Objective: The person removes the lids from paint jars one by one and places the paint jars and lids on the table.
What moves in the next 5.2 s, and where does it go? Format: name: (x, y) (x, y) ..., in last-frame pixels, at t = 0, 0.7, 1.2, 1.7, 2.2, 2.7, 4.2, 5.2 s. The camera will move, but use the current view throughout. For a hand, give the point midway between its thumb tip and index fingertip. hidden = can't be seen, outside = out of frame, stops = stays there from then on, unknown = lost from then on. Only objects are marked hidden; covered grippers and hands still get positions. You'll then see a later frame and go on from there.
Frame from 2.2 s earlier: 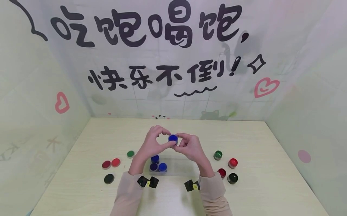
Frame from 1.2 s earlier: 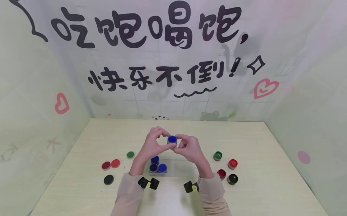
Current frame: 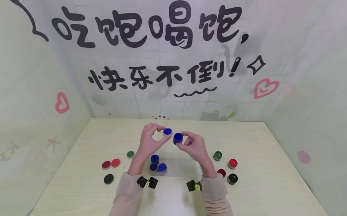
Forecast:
dark blue paint jar: (178, 139) (208, 140) (235, 149) (250, 163) (249, 170) (248, 173) stops
dark blue jar lid: (168, 131) (142, 134) (121, 143) (101, 159) (95, 169) (96, 173) stops
left hand: (164, 133) (139, 135) (117, 144) (96, 159) (89, 169) (91, 174) (126, 155) (147, 164)
right hand: (174, 139) (203, 141) (232, 149) (246, 163) (246, 171) (244, 174) (210, 155) (164, 164)

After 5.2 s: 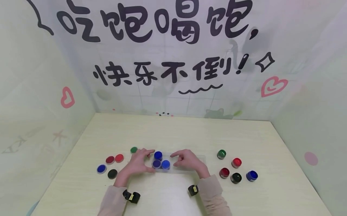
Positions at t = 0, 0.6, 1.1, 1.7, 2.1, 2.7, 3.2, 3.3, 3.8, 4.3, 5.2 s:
light blue paint jar: (166, 166) (166, 166) (165, 166) (172, 154) (177, 144) stops
light blue jar lid: (166, 164) (166, 164) (165, 163) (171, 150) (177, 140) (179, 139) (180, 139) (180, 139) (180, 140) stops
left hand: (150, 161) (151, 161) (151, 161) (162, 149) (174, 141) stops
right hand: (168, 161) (163, 166) (163, 165) (167, 154) (172, 145) (174, 144) (175, 144) stops

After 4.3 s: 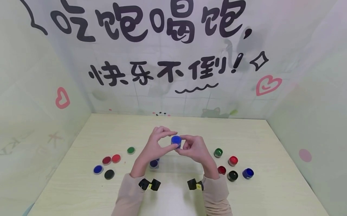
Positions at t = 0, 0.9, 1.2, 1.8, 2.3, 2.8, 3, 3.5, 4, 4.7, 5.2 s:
light blue paint jar: (176, 143) (175, 144) (176, 144) (175, 144) (174, 144) (174, 145) (175, 146) (184, 143) (204, 149) (227, 163) (225, 181)
light blue jar lid: (176, 140) (175, 141) (176, 141) (175, 141) (174, 142) (174, 142) (174, 140) (165, 138) (145, 143) (130, 159) (130, 166)
left hand: (173, 140) (172, 141) (172, 142) (172, 142) (172, 141) (171, 142) (171, 141) (162, 139) (142, 144) (127, 159) (126, 165)
right hand: (172, 144) (171, 146) (171, 146) (171, 146) (170, 147) (170, 147) (170, 147) (180, 145) (199, 151) (223, 164) (221, 182)

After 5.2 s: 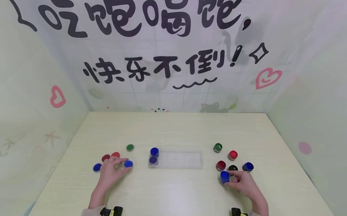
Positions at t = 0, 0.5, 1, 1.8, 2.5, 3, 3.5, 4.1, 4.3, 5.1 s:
royal blue paint jar with lid: (155, 152) (155, 152) (155, 152) (155, 152) (155, 152) (155, 152) (154, 152) (153, 151) (154, 150) (159, 144)
left hand: (125, 163) (124, 166) (126, 164) (146, 156) stops
right hand: (221, 178) (220, 181) (218, 177) (171, 158) (157, 153) (153, 153) (153, 154) (153, 150) (152, 151) (156, 145)

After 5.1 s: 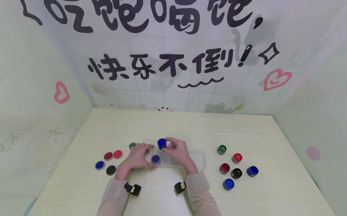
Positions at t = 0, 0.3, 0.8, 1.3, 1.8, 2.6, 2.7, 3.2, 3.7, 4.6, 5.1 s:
royal blue paint jar with lid: (162, 143) (169, 139) (176, 132) (179, 131) (183, 129) (181, 130) (180, 130) (179, 131) (178, 132) stops
left hand: (151, 155) (155, 145) (168, 131) (174, 131) (180, 128) (176, 131) (176, 130) (175, 131) (174, 133) stops
right hand: (159, 145) (165, 140) (172, 134) (175, 133) (180, 131) (177, 133) (177, 133) (176, 134) (174, 135) stops

